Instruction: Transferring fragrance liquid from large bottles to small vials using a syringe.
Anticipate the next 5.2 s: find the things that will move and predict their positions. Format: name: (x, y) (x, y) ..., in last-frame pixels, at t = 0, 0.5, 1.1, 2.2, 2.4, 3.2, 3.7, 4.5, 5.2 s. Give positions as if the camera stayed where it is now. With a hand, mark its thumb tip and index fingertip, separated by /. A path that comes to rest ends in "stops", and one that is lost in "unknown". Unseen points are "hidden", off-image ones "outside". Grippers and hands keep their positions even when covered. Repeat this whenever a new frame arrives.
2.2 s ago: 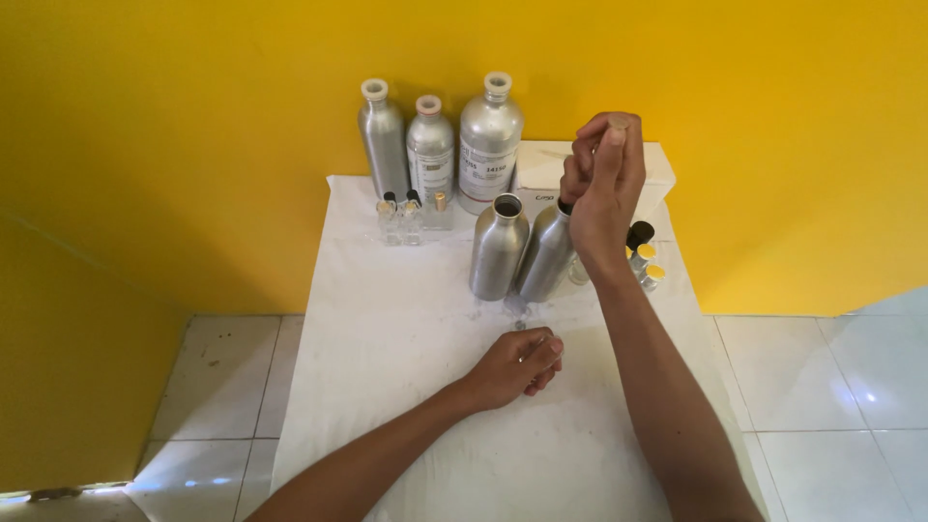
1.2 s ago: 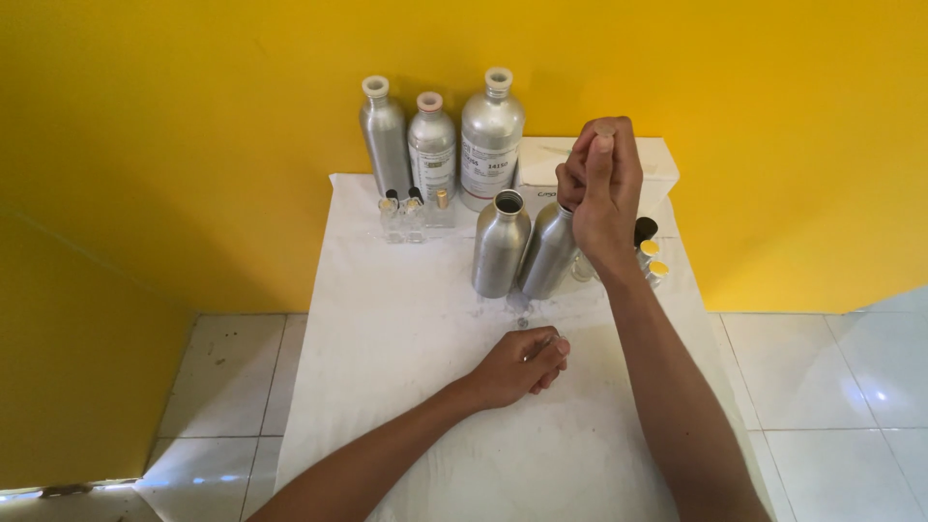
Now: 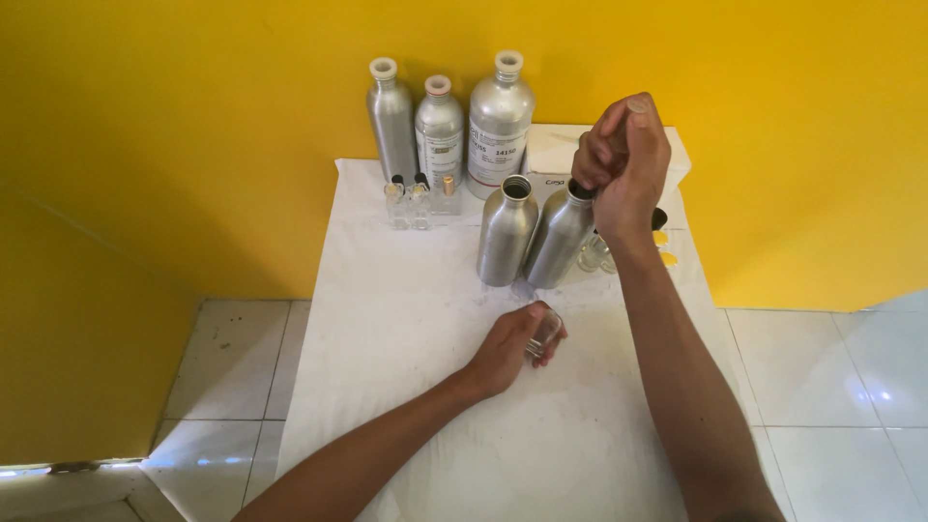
clear plastic syringe with needle: (613, 142) (626, 141) (638, 125) (628, 129) (630, 130) (672, 116) (653, 218) (625, 258) (595, 275)
left hand: (536, 305)/(561, 338) (548, 309)/(561, 344) (548, 311)/(559, 342) (549, 314)/(561, 341) (549, 318)/(561, 342) (546, 313)/(559, 336) (543, 318)/(557, 344) (526, 303)/(553, 338) (532, 314)/(540, 337)
right hand: (643, 111)/(614, 134) (657, 108)/(629, 122) (679, 87)/(639, 100) (668, 95)/(632, 108) (673, 97)/(633, 106) (686, 112)/(696, 80) (624, 211)/(647, 159) (699, 224)/(636, 280) (653, 231)/(607, 294)

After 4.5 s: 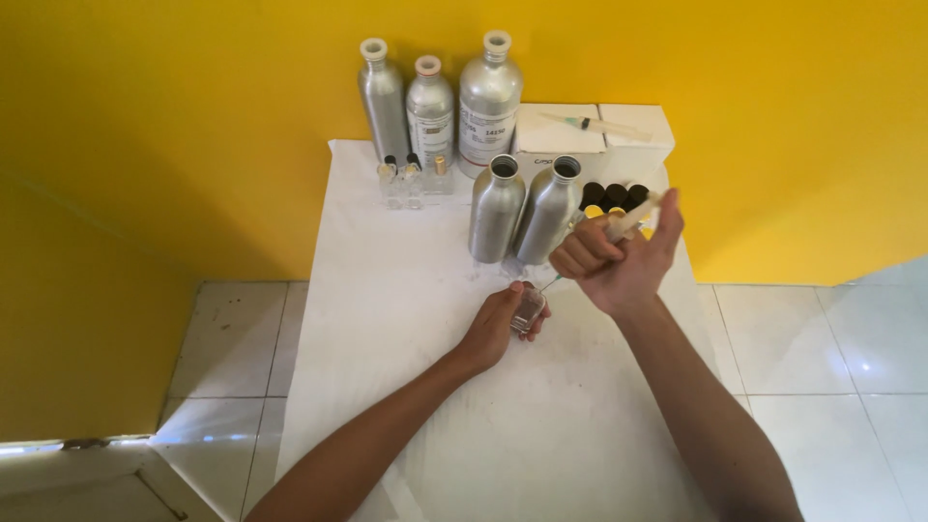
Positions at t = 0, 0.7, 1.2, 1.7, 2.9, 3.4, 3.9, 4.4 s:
clear plastic syringe with needle: (612, 232) (583, 249) (593, 242) (592, 245) (607, 244) (615, 248) (613, 250) (601, 246)
left hand: (517, 279)/(544, 313) (524, 290)/(532, 312) (533, 292)/(534, 301) (530, 286)/(544, 313) (527, 288)/(544, 301) (523, 289)/(541, 301) stops
right hand: (682, 196)/(623, 253) (639, 205)/(595, 268) (646, 195)/(610, 259) (644, 201)/(605, 262) (663, 205)/(629, 252) (671, 208)/(639, 255) (667, 215)/(636, 257) (653, 213)/(621, 255)

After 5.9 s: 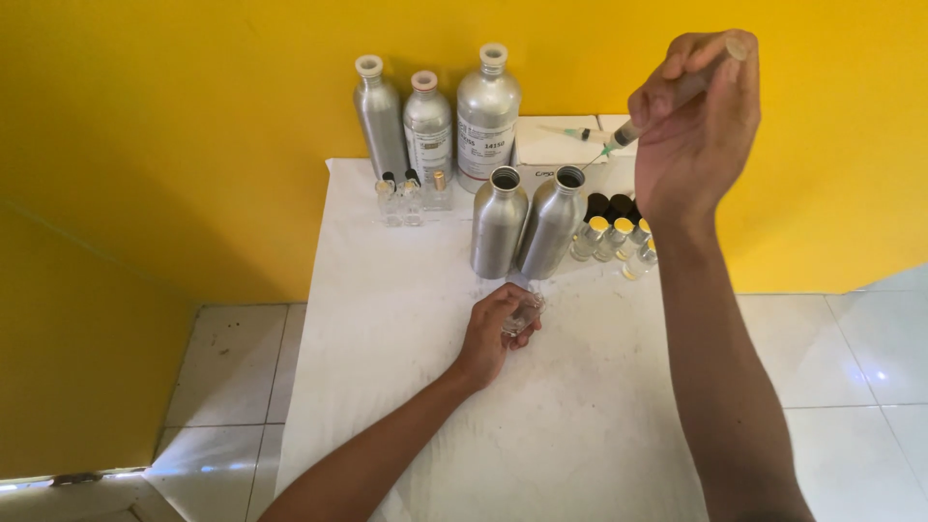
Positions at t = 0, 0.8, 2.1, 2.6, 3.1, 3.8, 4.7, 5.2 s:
clear plastic syringe with needle: (679, 93) (630, 99) (594, 131) (586, 138) (585, 138) (598, 141) (615, 131) (613, 127)
small clear glass perfume vial: (521, 315) (527, 319) (532, 323) stops
left hand: (513, 303)/(533, 305) (521, 305)/(538, 310) (527, 310)/(544, 316) stops
right hand: (728, 62)/(700, 69) (662, 61)/(636, 80) (616, 100)/(594, 110) (611, 114)/(582, 121) (606, 108)/(577, 114) (632, 113)/(605, 115) (644, 102)/(612, 110) (645, 96)/(612, 107)

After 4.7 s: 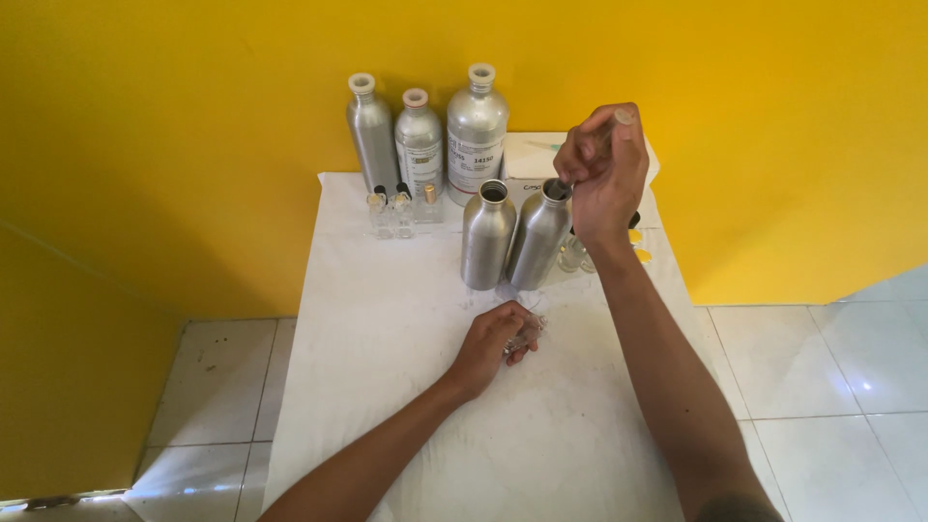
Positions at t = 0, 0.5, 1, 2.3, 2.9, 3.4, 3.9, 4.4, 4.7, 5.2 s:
clear plastic syringe with needle: (596, 148) (594, 144) (583, 145) (577, 143) (580, 145) (592, 144) (615, 125) (637, 125) (677, 151) (604, 236)
right hand: (622, 121)/(593, 128) (622, 116)/(592, 126) (605, 115)/(576, 129) (595, 115)/(564, 118) (600, 114)/(570, 122) (600, 153)/(588, 117) (623, 112)/(606, 81) (613, 128)/(607, 94) (665, 137)/(648, 126) (685, 195)/(609, 260)

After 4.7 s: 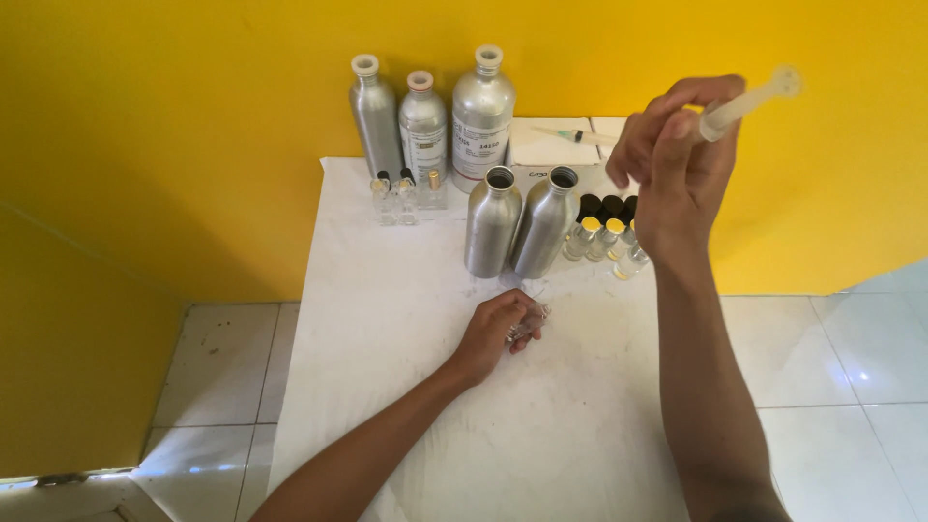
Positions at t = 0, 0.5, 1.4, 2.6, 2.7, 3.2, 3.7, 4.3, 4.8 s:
clear plastic syringe with needle: (699, 133) (615, 223) (597, 236) (595, 245) (597, 243) (593, 244) (565, 238) (567, 237) (559, 249)
right hand: (687, 118)/(668, 107) (702, 181)/(620, 248) (657, 191)/(610, 252) (634, 204)/(611, 253) (636, 205)/(613, 252) (632, 201)/(615, 246) (599, 209)/(562, 232) (577, 218)/(554, 220) (575, 209)/(547, 229)

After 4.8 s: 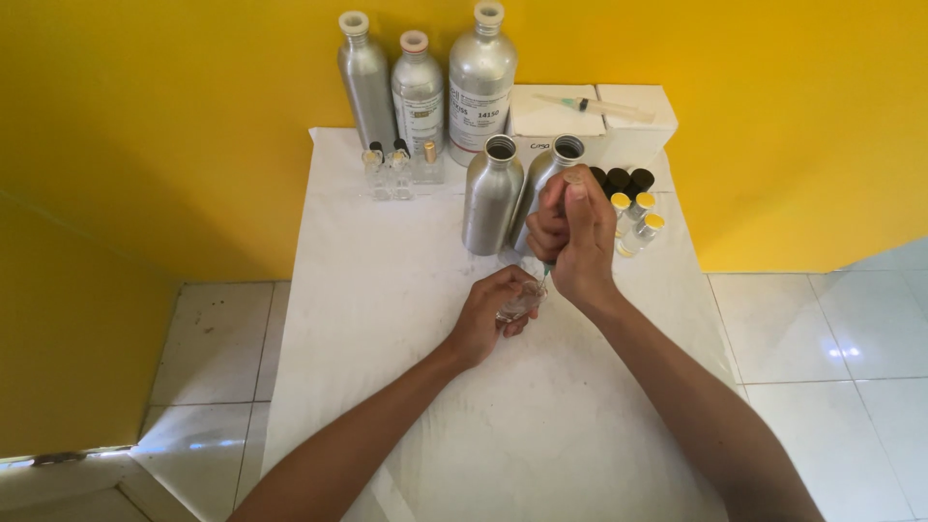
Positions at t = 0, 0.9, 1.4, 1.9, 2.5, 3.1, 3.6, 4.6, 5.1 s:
clear plastic syringe with needle: (563, 225) (666, 86) (609, 92) (594, 102) (600, 96) (600, 95) (598, 101) (598, 106) (590, 118)
right hand: (580, 181)/(550, 204) (735, 52)/(702, 3) (643, 55)/(617, 24) (615, 69)/(582, 71) (623, 64)/(587, 80) (619, 66)/(587, 48) (630, 76)/(601, 90) (624, 74)/(585, 81) (612, 84)/(571, 84)

